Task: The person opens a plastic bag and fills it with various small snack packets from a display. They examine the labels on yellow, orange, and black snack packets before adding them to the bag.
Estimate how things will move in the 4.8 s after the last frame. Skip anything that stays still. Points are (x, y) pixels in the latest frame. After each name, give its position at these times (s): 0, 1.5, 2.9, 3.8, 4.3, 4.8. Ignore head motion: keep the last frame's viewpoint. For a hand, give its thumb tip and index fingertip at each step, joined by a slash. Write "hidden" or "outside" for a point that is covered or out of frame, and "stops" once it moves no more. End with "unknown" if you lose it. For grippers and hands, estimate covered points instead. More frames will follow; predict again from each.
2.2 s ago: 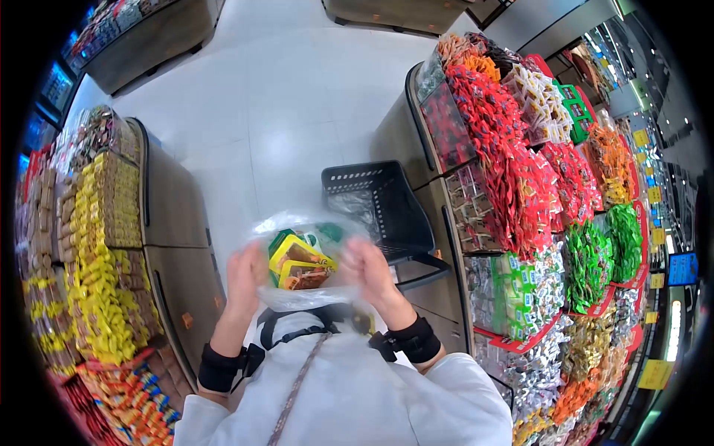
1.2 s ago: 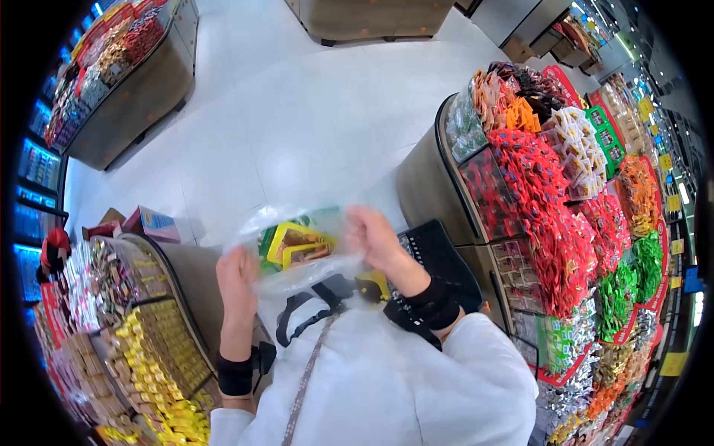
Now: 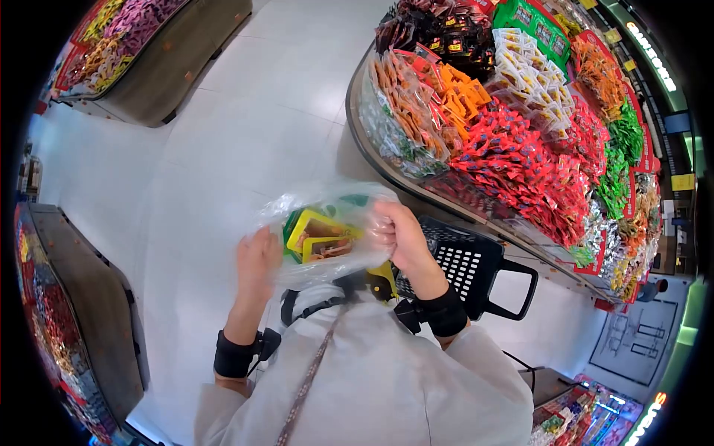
clear plastic bag with snacks: (324, 232) (529, 107) (523, 116) stops
clear snack packet with red label: hidden (451, 54) (429, 62) (447, 79) (445, 85) (482, 78)
left hand: (264, 224)/(259, 253) (508, 73)/(496, 68) (438, 58)/(448, 52) (451, 35)/(445, 38) (448, 40)/(443, 43) (487, 18)/(484, 18)
right hand: (379, 202)/(393, 221) (566, 120)/(565, 117) (563, 153)/(554, 148) (451, 91)/(446, 86) (451, 90)/(443, 89) (508, 96)/(510, 96)

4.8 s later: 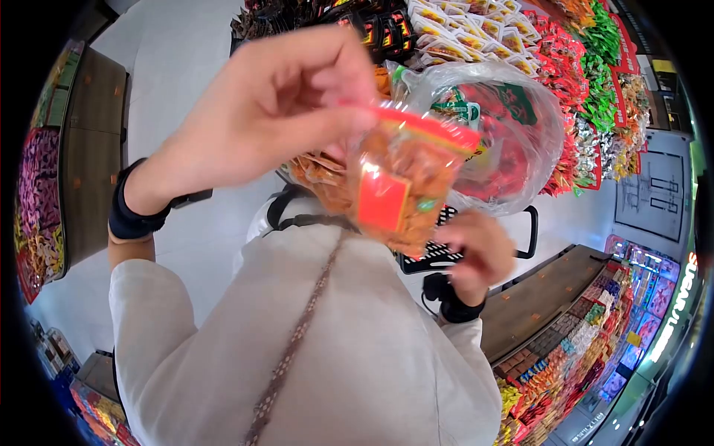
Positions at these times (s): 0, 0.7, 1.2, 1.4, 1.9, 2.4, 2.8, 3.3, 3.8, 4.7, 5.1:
clear snack packet with red label: (404, 178) (498, 122) (490, 128) (483, 126) stops
orange snack stick packet: hidden hidden hidden hidden (364, 78) (364, 78) (369, 78) (366, 66) (336, 106) (300, 127) (305, 124)
left hand: (367, 108)/(360, 106) (513, 114)/(512, 105) (524, 114)/(523, 107) (545, 85)/(548, 71) (309, 47)/(314, 33) (339, 84)/(343, 76) (349, 87)/(353, 83) (356, 41)/(354, 35) (308, 53)/(309, 54) (290, 107)/(300, 98) (290, 108)/(295, 100)
right hand: (452, 246)/(456, 231) (546, 181)/(550, 162) (552, 171)/(557, 156) (547, 173)/(556, 155) (561, 188)/(557, 164) (545, 191)/(540, 173) (547, 201)/(541, 184) (565, 241)/(565, 218) (385, 258)/(369, 217) (304, 159)/(301, 150) (310, 149)/(305, 140)

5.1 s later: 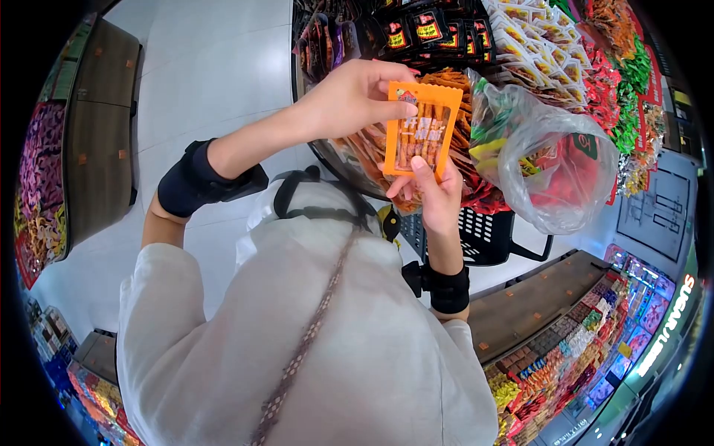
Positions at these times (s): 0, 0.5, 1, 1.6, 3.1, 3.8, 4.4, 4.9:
clear plastic bag with snacks: (547, 159) (547, 159) (547, 159) (547, 159) (553, 157) (556, 167) (563, 175) (549, 165)
orange snack stick packet: (422, 130) (424, 137) (416, 140) (442, 170) (549, 149) (550, 154) (550, 154) hidden
left hand: (411, 112)/(413, 102) (413, 120)/(417, 111) (410, 118)/(413, 109) (436, 167)/(445, 144) (543, 135)/(553, 128) (523, 211)/(535, 205) (534, 235)/(555, 226) (476, 203)/(505, 177)
right hand: (420, 157)/(409, 144) (418, 162)/(408, 149) (418, 164)/(401, 156) (439, 197)/(429, 180) (586, 209)/(591, 195) (582, 218)/(588, 201) (599, 230)/(590, 205) (522, 216)/(511, 214)

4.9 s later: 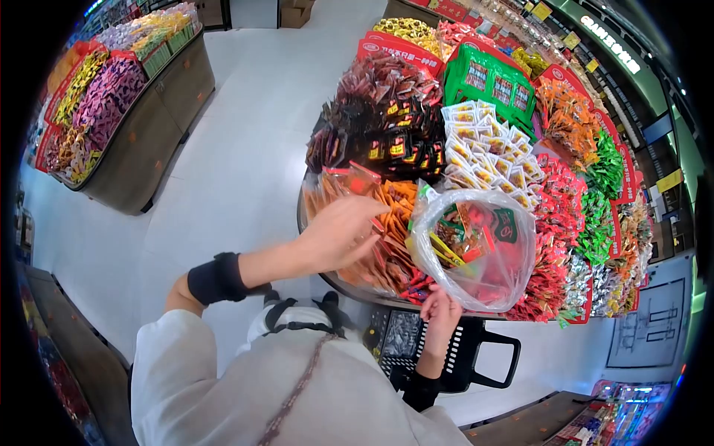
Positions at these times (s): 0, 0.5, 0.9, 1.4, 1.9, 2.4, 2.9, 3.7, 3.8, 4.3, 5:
black snack packet with yellow label: hidden hidden hidden (390, 104) (390, 104) (390, 104) (393, 104) (407, 66) (392, 82) (337, 102) (333, 105)
left hand: (372, 237)/(386, 208) (221, 203)/(220, 180) (194, 211)/(194, 192) (226, 168)/(232, 153) (274, 134)/(283, 124) (297, 104)/(307, 97) (309, 84)/(319, 76) (320, 70)/(332, 61) (323, 61)/(337, 52) (314, 77)/(332, 74) (310, 77)/(325, 74)
right hand: (443, 290)/(433, 288) (328, 253)/(322, 252) (279, 246)/(275, 245) (292, 184)/(289, 183) (324, 164)/(322, 162) (338, 136)/(338, 134) (384, 93)/(397, 93) (408, 51)/(408, 56) (402, 59)/(402, 66) (347, 70)/(350, 76) (338, 78)/(342, 82)

